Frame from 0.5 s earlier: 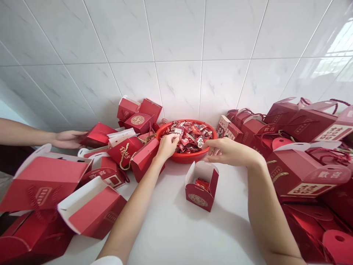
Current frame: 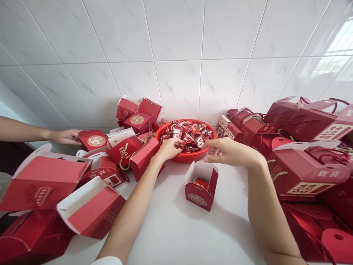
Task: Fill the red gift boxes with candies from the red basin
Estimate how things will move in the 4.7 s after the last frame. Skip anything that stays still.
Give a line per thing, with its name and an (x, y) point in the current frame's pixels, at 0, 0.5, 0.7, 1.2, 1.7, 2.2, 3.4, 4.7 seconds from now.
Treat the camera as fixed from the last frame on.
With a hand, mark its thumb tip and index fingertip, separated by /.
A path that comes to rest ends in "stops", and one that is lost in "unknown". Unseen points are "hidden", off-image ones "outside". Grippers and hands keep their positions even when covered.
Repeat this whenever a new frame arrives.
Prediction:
small red wrapped candy: (179, 145) (176, 140) (188, 138) (201, 176) hidden hidden hidden hidden
left hand: (179, 150)/(183, 144) (180, 139)/(183, 141) (188, 137)/(191, 135) (194, 163)/(194, 166) (187, 183)/(177, 185) (196, 190)/(192, 182) (197, 181)/(185, 177) (187, 179)/(182, 177)
right hand: (204, 160)/(203, 156) (204, 158)/(204, 157) (198, 141)/(199, 146) (201, 162)/(200, 167) (213, 171)/(202, 167) (206, 171)/(196, 167) (194, 179)/(197, 167) unknown

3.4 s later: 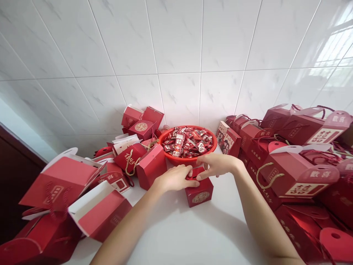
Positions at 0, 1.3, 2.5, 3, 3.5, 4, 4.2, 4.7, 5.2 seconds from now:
red gift box with oval window: (152, 166) (152, 166) (162, 182) (186, 183) (189, 183) stops
left hand: (199, 184)/(188, 181) (191, 182)/(186, 181) (165, 160)/(172, 151) (180, 160)/(182, 147) (185, 160)/(182, 164) (182, 149)/(182, 152) (192, 155)/(188, 153) (192, 150)/(189, 151) (193, 144)/(188, 147)

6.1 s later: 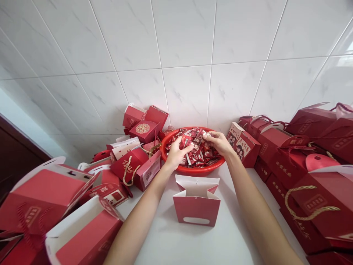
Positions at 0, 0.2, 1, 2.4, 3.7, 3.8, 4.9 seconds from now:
left hand: (195, 145)/(191, 136) (189, 145)/(185, 131) unknown
right hand: (202, 136)/(203, 138) (203, 137)/(206, 137) (207, 138)/(209, 135) (204, 141)/(210, 138) (204, 141)/(208, 138) (204, 141)/(208, 138) (201, 145)/(203, 140)

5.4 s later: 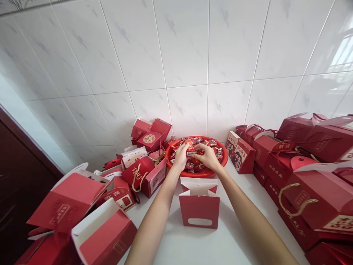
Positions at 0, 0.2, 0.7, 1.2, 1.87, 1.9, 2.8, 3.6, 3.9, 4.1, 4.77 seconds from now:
handful of red wrapped candies: (191, 152) (192, 152) (194, 150) (205, 145) (218, 142) (219, 141) (209, 148) (206, 152) (208, 146) (208, 145) (221, 142)
left hand: (190, 142)/(190, 144) (192, 142)/(191, 144) (193, 144)/(194, 144) (192, 142)/(193, 144) (208, 165)/(208, 156) (207, 167)/(208, 157) (193, 149)/(197, 148) (193, 160)/(196, 147) (202, 155)/(202, 143) (204, 151)/(206, 142) (212, 165)/(213, 162)
right hand: (190, 155)/(192, 151) (192, 153)/(195, 149) (193, 150)/(195, 148) (205, 144)/(206, 139) (216, 139)/(218, 137) (217, 139)/(220, 137) (205, 152)/(202, 148) (202, 153)/(202, 149) (204, 147)/(206, 144) (205, 143)/(206, 141) (217, 137)/(222, 135)

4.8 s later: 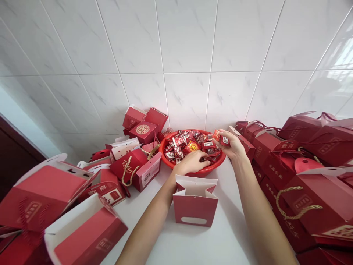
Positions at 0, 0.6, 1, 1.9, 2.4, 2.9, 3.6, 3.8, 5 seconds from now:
red gift box with oval window: (195, 205) (195, 205) (195, 205) (195, 205) (195, 205) (195, 205) (195, 205) (195, 205) (202, 199)
handful of red wrapped candies: (221, 138) (224, 139) (226, 140) (226, 141) (220, 145) (214, 147) (211, 151) (210, 150) (209, 169)
right hand: (217, 133)/(222, 131) (219, 134)/(222, 130) (220, 132)/(223, 130) (221, 133)/(222, 131) (212, 137)/(210, 137) (207, 141)/(205, 140) (204, 147)/(201, 142) (201, 141)/(198, 140) (215, 173)/(205, 159)

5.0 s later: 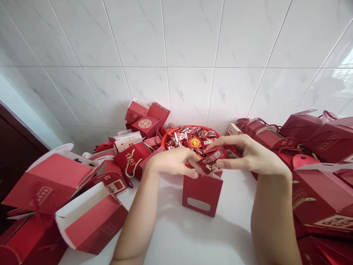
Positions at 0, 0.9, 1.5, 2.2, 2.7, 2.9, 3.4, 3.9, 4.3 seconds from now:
red gift box with oval window: (202, 190) (208, 184) (209, 186) (210, 185) (209, 183) (205, 182) (200, 166) (197, 159) (209, 158)
handful of red wrapped candies: (211, 160) (221, 154) (214, 162) (215, 158) (211, 198) (205, 196) (199, 181) (194, 173) (210, 176)
left hand: (198, 177)/(203, 174) (204, 178)/(204, 161) (203, 180)/(205, 160) (204, 179)/(205, 158) (201, 172)/(205, 163) (197, 164)/(202, 164) (197, 140)/(201, 140) (193, 131)/(197, 136) (199, 137)/(202, 135)
right hand: (216, 164)/(207, 151) (210, 158)/(205, 155) (209, 164)/(204, 160) (212, 166)/(205, 156) (212, 163)/(206, 153) (212, 163)/(206, 154) (211, 153)/(206, 146) (215, 138)/(208, 136) (224, 136)/(221, 135)

